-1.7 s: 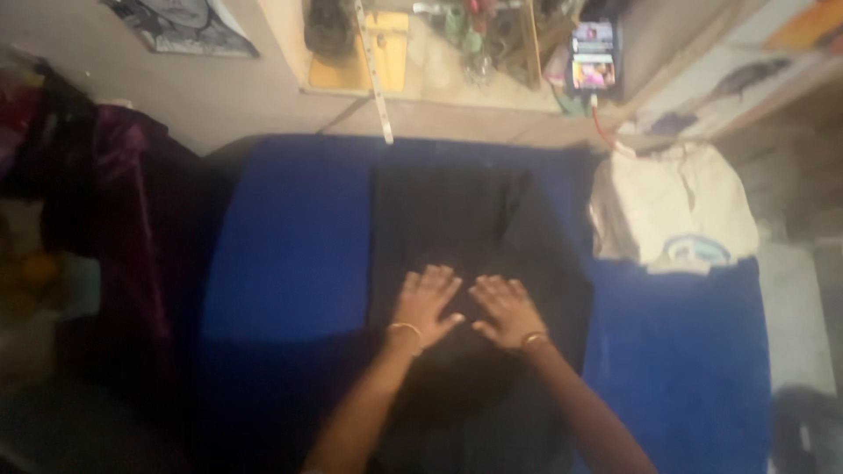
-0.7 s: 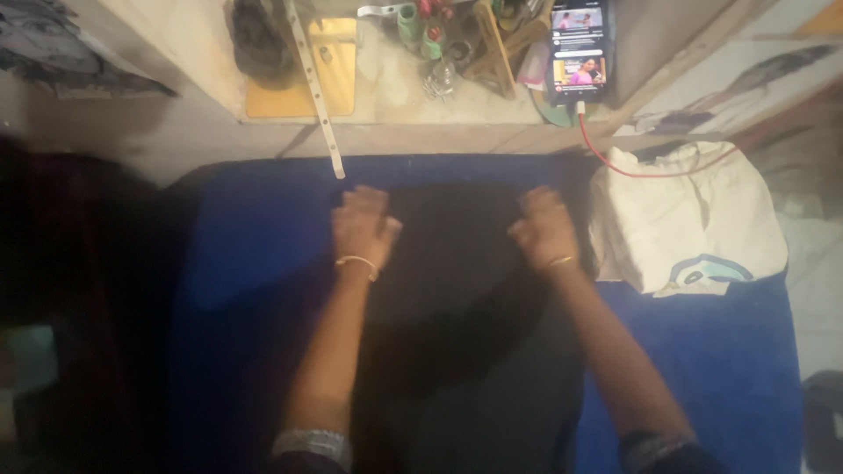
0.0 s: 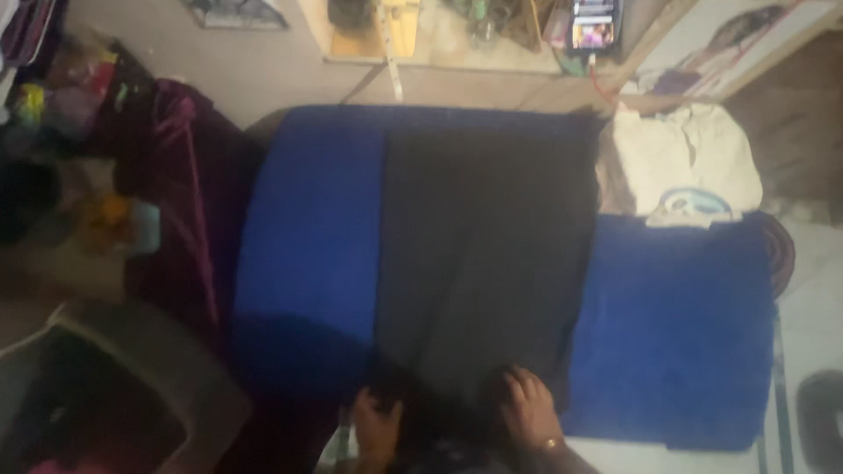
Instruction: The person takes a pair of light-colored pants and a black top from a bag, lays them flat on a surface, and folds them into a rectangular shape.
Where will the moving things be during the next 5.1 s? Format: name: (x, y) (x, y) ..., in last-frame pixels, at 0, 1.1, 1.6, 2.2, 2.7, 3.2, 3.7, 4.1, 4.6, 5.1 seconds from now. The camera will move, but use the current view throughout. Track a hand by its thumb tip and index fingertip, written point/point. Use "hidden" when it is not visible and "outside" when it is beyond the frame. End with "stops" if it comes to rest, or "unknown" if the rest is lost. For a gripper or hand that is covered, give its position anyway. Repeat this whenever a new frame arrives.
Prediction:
black top: (481, 270) (475, 269) (484, 280) (485, 277) (484, 269) (473, 282) (492, 290) (494, 284) stops
left hand: (400, 402)/(367, 384) (395, 378)/(375, 364) (383, 366)/(370, 354) (429, 403)/(385, 376) (384, 334)/(377, 350) (389, 221)/(371, 209) (476, 212)/(468, 180) (466, 252)/(460, 223) outside/(444, 456) outside/(456, 461)
right hand: (505, 408)/(509, 369) (491, 420)/(505, 410) (571, 381)/(579, 380) (472, 438)/(485, 398) (421, 415)/(418, 394) (413, 441)/(412, 423) (424, 458)/(448, 432) (428, 458)/(438, 447) outside/(462, 457) (459, 379)/(459, 369)

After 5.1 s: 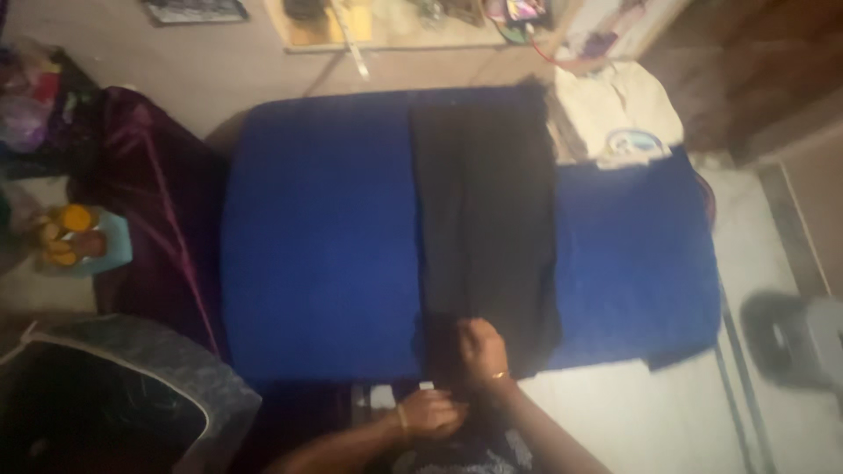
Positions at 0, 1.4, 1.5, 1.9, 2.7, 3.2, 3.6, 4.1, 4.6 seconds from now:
black top: (485, 240) (485, 251) (484, 245) (482, 241) (478, 240) (476, 230) (464, 237) (460, 263) (452, 258)
left hand: (464, 422)/(472, 405) (447, 387)/(424, 359) (448, 389)/(425, 366) (427, 368)/(414, 354) (397, 382)/(404, 380) (461, 372)/(460, 368) (457, 309)/(451, 300) (497, 206)/(474, 193) (485, 149)/(471, 146)
right hand: (464, 332)/(462, 324) (531, 357)/(566, 346) (535, 343)/(562, 344) (532, 339)/(534, 340) (518, 374)/(543, 364) (518, 328)/(529, 312) (475, 371)/(476, 337) (486, 405)/(497, 374) (487, 416)/(481, 385)

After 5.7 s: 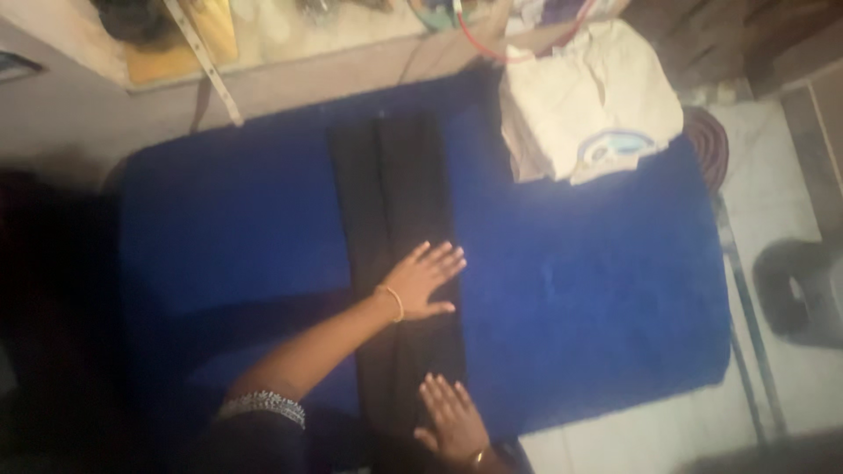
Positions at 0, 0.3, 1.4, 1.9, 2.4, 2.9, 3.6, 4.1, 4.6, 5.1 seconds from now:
black top: (403, 274) (403, 274) (410, 312) (418, 324) (421, 326) (414, 305) (409, 296) (405, 296) (400, 308) (399, 370)
left hand: (453, 310)/(463, 259) (425, 166)/(416, 126) (338, 280)/(341, 261) (356, 272)/(347, 262) (364, 229)/(356, 234) (357, 185)/(346, 187) (367, 281)/(353, 276) (353, 203)/(327, 177) (351, 199)/(334, 187) (348, 272)/(349, 262)
right hand: (419, 431)/(425, 386) (429, 388)/(425, 368) (476, 276)/(468, 265) (461, 272)/(475, 259) (457, 225)/(477, 214) (449, 174)/(446, 179) (454, 262)/(462, 252) (433, 185)/(451, 151) (441, 195)/(443, 173) (478, 275)/(460, 266)

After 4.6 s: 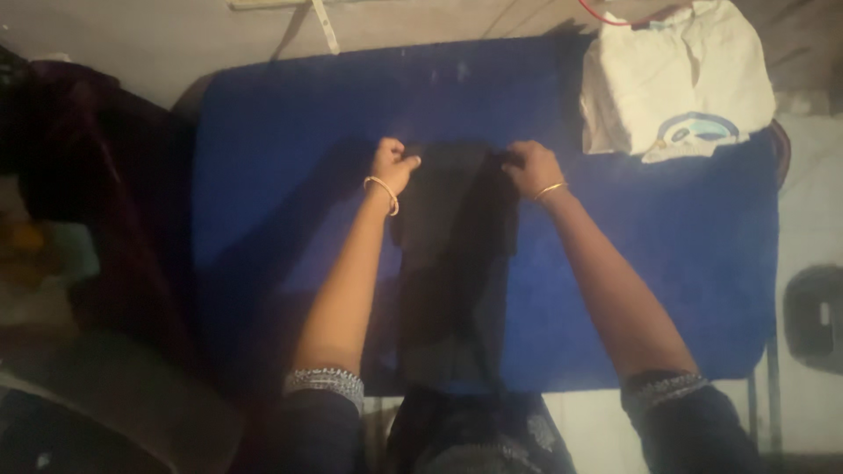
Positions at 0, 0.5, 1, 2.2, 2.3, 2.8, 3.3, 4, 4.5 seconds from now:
black top: (454, 263) (462, 312) (463, 301) (457, 271) (456, 275) (462, 278) (455, 301) (465, 291) (466, 279)
left hand: (418, 158)/(403, 145) (417, 221)/(422, 211) (428, 290)/(404, 260) (428, 262)/(402, 225) (423, 269)/(393, 238) (429, 376)/(423, 380) (428, 358)/(431, 354) (428, 378)/(426, 339) (417, 315)/(409, 295)
right hand: (506, 166)/(511, 145) (542, 239)/(528, 228) (499, 313)/(512, 282) (495, 245)/(520, 223) (504, 259)/(527, 239) (485, 383)/(501, 365) (506, 365)/(511, 351) (508, 379)/(500, 343) (518, 319)/(511, 306)

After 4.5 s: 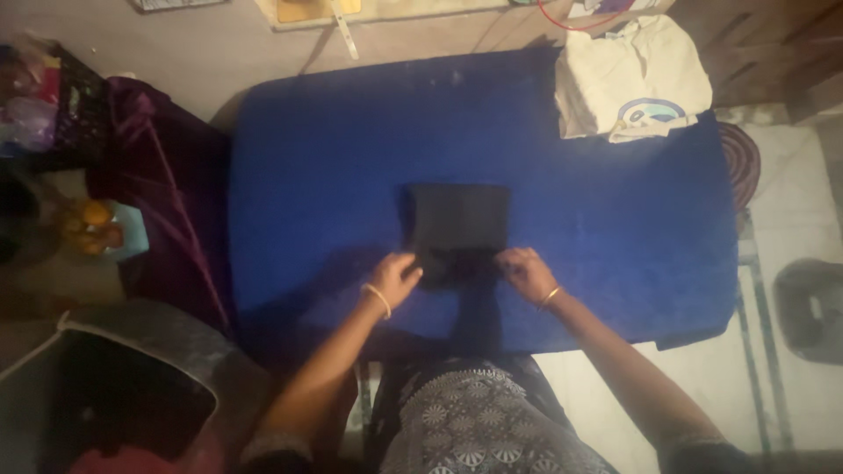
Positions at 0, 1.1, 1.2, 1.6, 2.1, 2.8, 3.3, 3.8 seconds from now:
black top: (460, 237) (463, 213) (462, 217) (464, 211) (462, 210) (459, 219) (633, 220) (653, 187)
left hand: (419, 271)/(412, 256) (425, 223)/(436, 165) (427, 223)/(441, 189) (428, 232)/(418, 223) (426, 212)/(429, 192) (431, 201)/(422, 188) (579, 197)/(572, 190) (535, 240)/(535, 241)
right hand: (507, 274)/(500, 263) (503, 212)/(505, 175) (502, 215)/(497, 195) (506, 214)/(501, 211) (505, 195)/(502, 196) (497, 210)/(511, 197) (677, 184)/(682, 181) (645, 156)/(691, 151)

